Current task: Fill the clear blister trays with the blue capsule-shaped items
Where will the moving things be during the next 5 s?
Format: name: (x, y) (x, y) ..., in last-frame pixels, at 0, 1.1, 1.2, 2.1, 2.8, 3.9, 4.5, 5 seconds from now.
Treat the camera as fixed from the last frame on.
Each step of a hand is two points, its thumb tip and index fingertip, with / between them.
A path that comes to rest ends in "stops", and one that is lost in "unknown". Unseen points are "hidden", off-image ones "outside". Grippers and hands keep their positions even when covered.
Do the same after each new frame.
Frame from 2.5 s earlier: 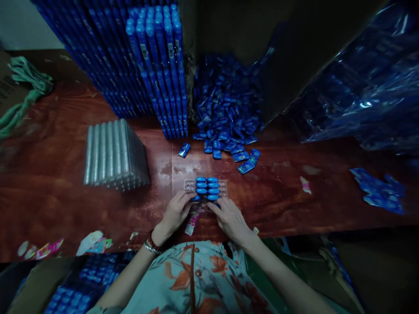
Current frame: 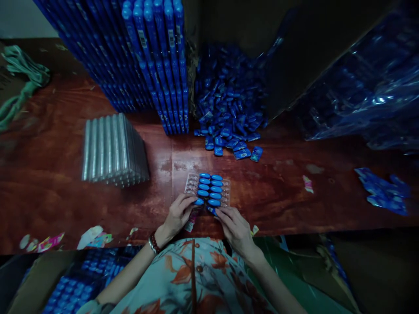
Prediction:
clear blister tray: (207, 192) (207, 192) (207, 192) (207, 192) (207, 192) (210, 192) (210, 193) (212, 203)
blue capsule-shaped item: hidden (223, 147) (224, 146) (184, 209) (186, 214) (199, 212) (201, 203) (201, 204)
blue capsule-shaped item: hidden (236, 163) (239, 174) (244, 197) (236, 189) (240, 188) stops
left hand: (193, 204)/(198, 199) (222, 155)/(225, 152) (223, 153)/(225, 152) (177, 207)/(182, 198) (184, 210)/(182, 209) (193, 210)/(202, 210) (191, 193)/(188, 175) (198, 218)/(189, 197)
right hand: (222, 218)/(212, 210) (241, 168)/(239, 163) (241, 179)/(240, 175) (246, 201)/(248, 197) (255, 212)/(251, 202) (223, 218)/(215, 210) (232, 199)/(236, 186) (219, 219)/(232, 197)

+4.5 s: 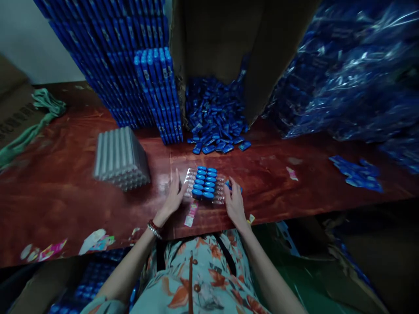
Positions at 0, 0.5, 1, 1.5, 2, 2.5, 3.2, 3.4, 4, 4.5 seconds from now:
blue capsule-shaped item: (234, 187) (234, 187) (234, 187) (234, 182) (232, 174) (217, 176) (217, 173) (217, 174) hidden hidden
blue capsule-shaped item: hidden hidden hidden (196, 145) (192, 150) (179, 171) (178, 170) (178, 167) (184, 169) hidden
left hand: (189, 186)/(185, 172) (196, 205)/(186, 185) (186, 185)/(186, 174) (192, 156)/(195, 150) (191, 152)/(192, 151) (176, 170)/(175, 169) (175, 173)/(176, 167) (177, 169)/(177, 167) (182, 172)/(185, 169) (184, 175)/(189, 177)
right hand: (225, 187)/(227, 178) (214, 204)/(223, 183) (224, 180)/(222, 169) (235, 183)/(236, 172) (234, 173)/(233, 170) (226, 171)/(216, 170) (221, 170)/(215, 168) (224, 171)/(215, 170) (221, 172)/(211, 173) (218, 173)/(211, 174)

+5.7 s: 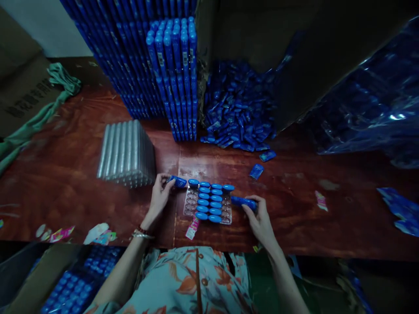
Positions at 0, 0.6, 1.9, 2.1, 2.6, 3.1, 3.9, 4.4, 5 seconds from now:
blue capsule-shaped item: (177, 181) (180, 197) (193, 190) stops
blue capsule-shaped item: (244, 202) (231, 196) stops
blue capsule-shaped item: (257, 172) (257, 172) (257, 172) (257, 172) (258, 172) (244, 179) hidden hidden (246, 197)
left hand: (175, 179)/(171, 177) (176, 200)/(180, 193) (187, 195)/(199, 190) (187, 192)/(198, 185) (208, 156)/(212, 150) (226, 163)/(230, 151) (212, 150)/(209, 134) (212, 145)/(205, 129) (214, 148)/(215, 136)
right hand: (246, 203)/(248, 197) (235, 201)/(230, 194) (231, 200)/(224, 190) (231, 201)/(225, 190) (261, 162)/(268, 160) (244, 177)/(243, 169) (241, 60)/(241, 69) unknown

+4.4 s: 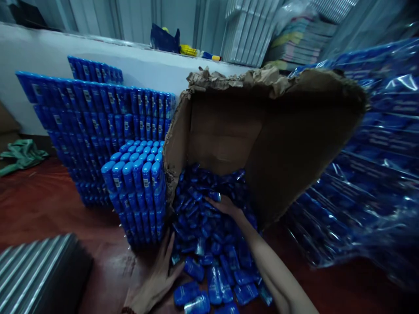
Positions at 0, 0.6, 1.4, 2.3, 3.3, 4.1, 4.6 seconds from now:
left hand: (179, 260)/(171, 233) (181, 269)/(183, 244) outside/(146, 293) (168, 307)/(176, 283) outside outside outside/(160, 313)

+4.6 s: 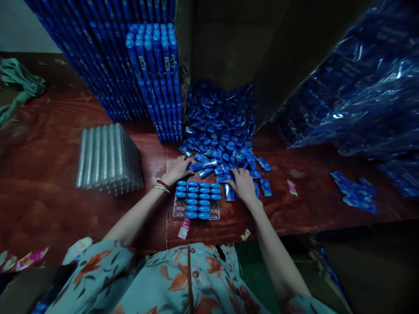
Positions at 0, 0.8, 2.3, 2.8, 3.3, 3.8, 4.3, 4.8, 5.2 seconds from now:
blue capsule-shaped item: (194, 167) (176, 202) (179, 199) stops
blue capsule-shaped item: (230, 191) (224, 206) (215, 202) stops
blue capsule-shaped item: hidden hidden (195, 163) (167, 204) (178, 207) stops
blue capsule-shaped item: hidden hidden (233, 212) (216, 210) stops
blue capsule-shaped item: hidden (242, 204) (242, 204) (242, 204) (242, 204) (244, 206) (241, 206) (220, 215) (215, 216)
blue capsule-shaped item: hidden hidden hidden (204, 169) (204, 169) (204, 169) (206, 169) (185, 183) (158, 199)
left hand: (193, 171)/(190, 164) (170, 207)/(173, 201) (192, 166)/(194, 161) (167, 208)/(163, 200) (175, 212)/(181, 209) (167, 194)/(171, 185) (205, 174)/(205, 164) unknown
right hand: (227, 176)/(229, 172) (228, 210)/(226, 203) (234, 213)/(231, 206) (224, 215)/(212, 211) (223, 215)/(214, 206) (241, 210)/(249, 208) (245, 213)/(246, 208) (228, 222)/(225, 212) (228, 223)/(212, 213)

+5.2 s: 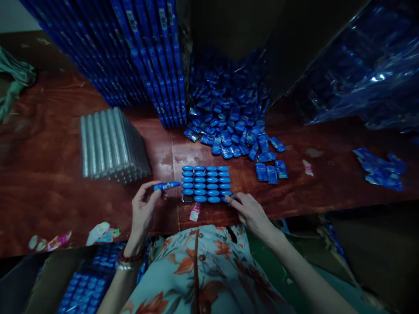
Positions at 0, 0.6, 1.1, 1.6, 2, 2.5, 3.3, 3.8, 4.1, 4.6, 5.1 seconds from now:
clear blister tray: (206, 185) (206, 185) (208, 185) (205, 181) (203, 162) stops
blue capsule-shaped item: (226, 200) (225, 202) (227, 200) (226, 194) (226, 171) (228, 174) (227, 178) (226, 181) (246, 168) (234, 183) (219, 176)
blue capsule-shaped item: (167, 186) (185, 201) (189, 199) hidden hidden hidden hidden hidden hidden hidden hidden
left hand: (162, 189)/(161, 184) (180, 207)/(185, 198) (184, 207)/(196, 200) (198, 196)/(198, 181) (203, 165)/(204, 153) (205, 165)/(205, 152) (218, 164)/(222, 149) (220, 166)/(224, 151) (219, 167)/(224, 152) (221, 172)/(223, 152) (217, 166)/(223, 152)
right hand: (240, 206)/(222, 197) (237, 208)/(223, 200) (234, 206)/(226, 196) (229, 196)/(225, 190) (227, 170)/(225, 169) (231, 170)/(227, 169) (233, 171)/(231, 169) (226, 180)/(221, 177) (244, 167)/(248, 159) (236, 187)/(239, 179) (216, 178)/(220, 175)

